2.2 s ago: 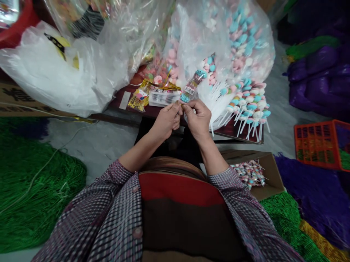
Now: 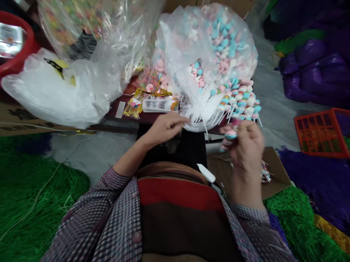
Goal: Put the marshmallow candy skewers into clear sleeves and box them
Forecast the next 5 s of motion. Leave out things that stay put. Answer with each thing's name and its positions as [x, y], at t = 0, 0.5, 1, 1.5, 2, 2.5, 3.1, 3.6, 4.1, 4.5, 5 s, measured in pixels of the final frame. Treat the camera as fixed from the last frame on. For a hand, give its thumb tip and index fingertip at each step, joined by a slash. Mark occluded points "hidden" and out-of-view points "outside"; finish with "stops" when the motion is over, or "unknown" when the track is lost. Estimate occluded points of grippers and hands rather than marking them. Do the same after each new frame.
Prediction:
left hand: [182, 123]/[189, 125] [169, 95]/[168, 96] [167, 96]/[168, 93] [164, 92]/[167, 91] [163, 91]/[166, 90] [165, 94]/[166, 96] [178, 104]/[178, 102] [165, 99]/[165, 97] [166, 99]/[165, 99] [163, 96]/[165, 96] [146, 98]/[147, 99]
right hand: [237, 123]/[236, 128] [283, 157]/[287, 158] [243, 137]/[239, 133] [226, 131]/[222, 128] [193, 120]/[187, 118] [193, 112]/[189, 109] [186, 99]/[185, 104] [179, 99]/[179, 93] [179, 110]/[174, 108] [177, 107]/[171, 105] [172, 109]/[168, 106]

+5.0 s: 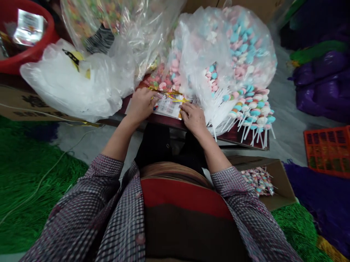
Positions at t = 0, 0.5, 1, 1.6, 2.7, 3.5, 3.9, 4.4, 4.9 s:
clear printed candy sleeve: [167, 107] [166, 108] [166, 108] [183, 107] [187, 109] [192, 116] [192, 117] [191, 115] [196, 116]
left hand: [156, 97]/[158, 97] [150, 96]/[151, 100] [152, 97]/[151, 100] [174, 110]/[178, 111] [192, 110]/[184, 115] [191, 117]/[185, 112] [192, 114]/[180, 121] [187, 111]/[179, 121] [194, 111]/[185, 118]
right hand: [181, 110]/[178, 106] [182, 110]/[179, 105] [182, 110]/[179, 105] [204, 99]/[191, 107] [198, 111]/[194, 107] [205, 116]/[205, 127] [209, 113]/[205, 126] [202, 117]/[201, 116] [212, 114]/[207, 129]

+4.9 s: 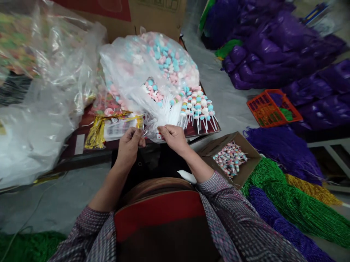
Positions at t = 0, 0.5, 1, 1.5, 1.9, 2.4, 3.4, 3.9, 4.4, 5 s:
clear printed candy sleeve: [147, 132] [136, 129] [129, 126] [125, 128] [126, 128] [130, 130] [140, 136] [133, 123] [136, 110] [136, 113]
marshmallow candy skewer: hidden [203, 102] [208, 92] [169, 118] [165, 126] [171, 128] [151, 136] [133, 123] [136, 110] [136, 113]
left hand: [142, 129]/[140, 136] [132, 127]/[131, 131] [123, 124]/[124, 128] [115, 128]/[120, 131] [119, 126]/[122, 131] [122, 126]/[123, 130] [129, 124]/[132, 127] [133, 118]/[140, 117] [148, 131]/[152, 126] [137, 129]/[142, 121]
right hand: [157, 126]/[163, 138] [202, 109]/[204, 108] [215, 105]/[211, 105] [189, 127]/[186, 125] [187, 132]/[182, 130] [192, 130]/[188, 128] [175, 138]/[172, 138] [158, 138]/[156, 142] [155, 138]/[151, 141] [154, 136]/[152, 143]

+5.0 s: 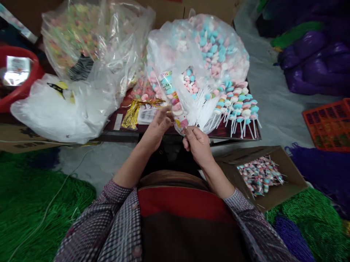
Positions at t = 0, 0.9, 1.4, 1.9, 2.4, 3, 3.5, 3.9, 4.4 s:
clear printed candy sleeve: [173, 100] [202, 131] [193, 126] [144, 100] [141, 102] [156, 101] [163, 103] [172, 108] [167, 101]
marshmallow candy skewer: [173, 100] [202, 131] [193, 126] [144, 100] [141, 102] [156, 101] [163, 103] [172, 108] [167, 101]
gold twist tie: hidden hidden hidden hidden [169, 109] [164, 112] [162, 116] [166, 121] [164, 116]
left hand: [172, 116]/[176, 110] [205, 161]/[198, 169] [189, 141]/[187, 150] [148, 112]/[150, 122] [147, 108]/[150, 119] [159, 115]/[158, 120] unknown
right hand: [185, 128]/[180, 134] [205, 140]/[181, 128] [188, 132]/[182, 119] [167, 117]/[168, 115] [172, 114]/[171, 115] [169, 113]/[168, 115] [165, 119]/[165, 121] [163, 122]/[169, 122] [163, 116]/[167, 120]

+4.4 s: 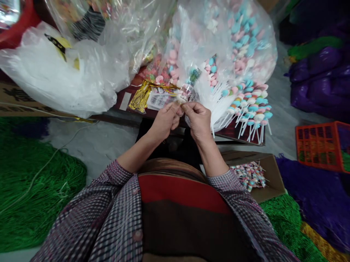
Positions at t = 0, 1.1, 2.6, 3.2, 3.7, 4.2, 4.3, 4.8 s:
clear printed candy sleeve: [188, 86] [196, 89] [189, 108] [185, 92] [221, 137] [277, 183] hidden hidden
marshmallow candy skewer: [188, 86] [196, 89] [189, 108] [185, 92] [221, 137] [277, 183] hidden hidden
gold twist tie: [180, 103] [185, 106] [188, 97] [182, 117] hidden hidden hidden hidden
left hand: [179, 95]/[177, 111] [186, 102]/[181, 119] [190, 120]/[203, 138] [186, 103]/[188, 110] [204, 143]/[212, 146] [176, 100]/[171, 101] [177, 100]/[171, 102] [173, 97]/[169, 102]
right hand: [181, 102]/[182, 108] [184, 108]/[186, 116] [192, 96]/[190, 100] [185, 117]/[186, 123] [229, 133]/[228, 133] [281, 156]/[278, 155] [269, 150]/[267, 150] [202, 121]/[195, 120]

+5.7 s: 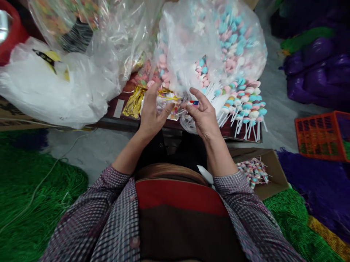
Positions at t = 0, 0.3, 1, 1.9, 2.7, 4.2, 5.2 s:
clear printed candy sleeve: [178, 104] [178, 108] [177, 109] [167, 103] [165, 104] [177, 112] [176, 117]
marshmallow candy skewer: hidden hidden hidden hidden [279, 76] [207, 133] [202, 141]
left hand: [175, 105]/[169, 91] [179, 107]/[173, 105] [190, 114]/[182, 108] [166, 95]/[164, 105] [165, 96]/[164, 107] [173, 99]/[168, 105] [172, 105]/[168, 109]
right hand: [183, 102]/[185, 89] [185, 106]/[190, 89] [196, 110]/[195, 100] [221, 91]/[213, 94] [298, 72]/[287, 64] [207, 119]/[199, 123] [196, 125]/[188, 131]

